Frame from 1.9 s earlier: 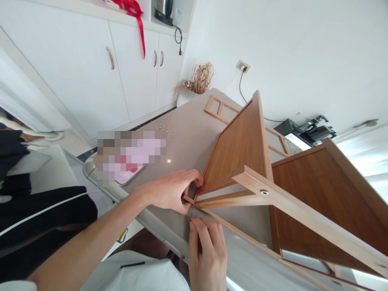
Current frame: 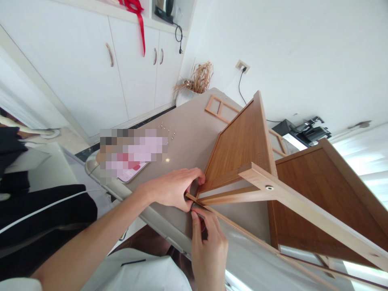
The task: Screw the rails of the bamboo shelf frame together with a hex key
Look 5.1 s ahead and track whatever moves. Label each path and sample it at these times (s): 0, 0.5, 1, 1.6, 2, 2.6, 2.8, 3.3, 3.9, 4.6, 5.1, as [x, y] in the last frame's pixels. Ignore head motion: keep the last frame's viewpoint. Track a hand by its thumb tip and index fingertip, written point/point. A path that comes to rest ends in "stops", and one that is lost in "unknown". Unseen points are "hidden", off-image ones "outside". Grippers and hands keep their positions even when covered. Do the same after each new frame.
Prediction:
right hand: [198, 215]/[192, 212] [198, 213]/[195, 209] [199, 217]/[199, 218] [202, 221]/[196, 216] [203, 222]/[196, 216] [205, 223]/[198, 215] [206, 222]/[197, 216] [200, 223]/[193, 212] [205, 223]/[192, 206] [203, 221]/[198, 215] [205, 222]/[197, 215]

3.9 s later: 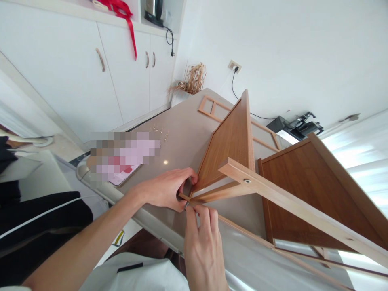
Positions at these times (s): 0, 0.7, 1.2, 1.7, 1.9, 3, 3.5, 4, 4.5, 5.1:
right hand: [197, 221]/[185, 205] [197, 220]/[192, 214] [199, 221]/[191, 215] [200, 223]/[192, 214] [199, 222]/[191, 214] [198, 222]/[189, 212] [200, 223]/[188, 212] [197, 219]/[191, 216] stops

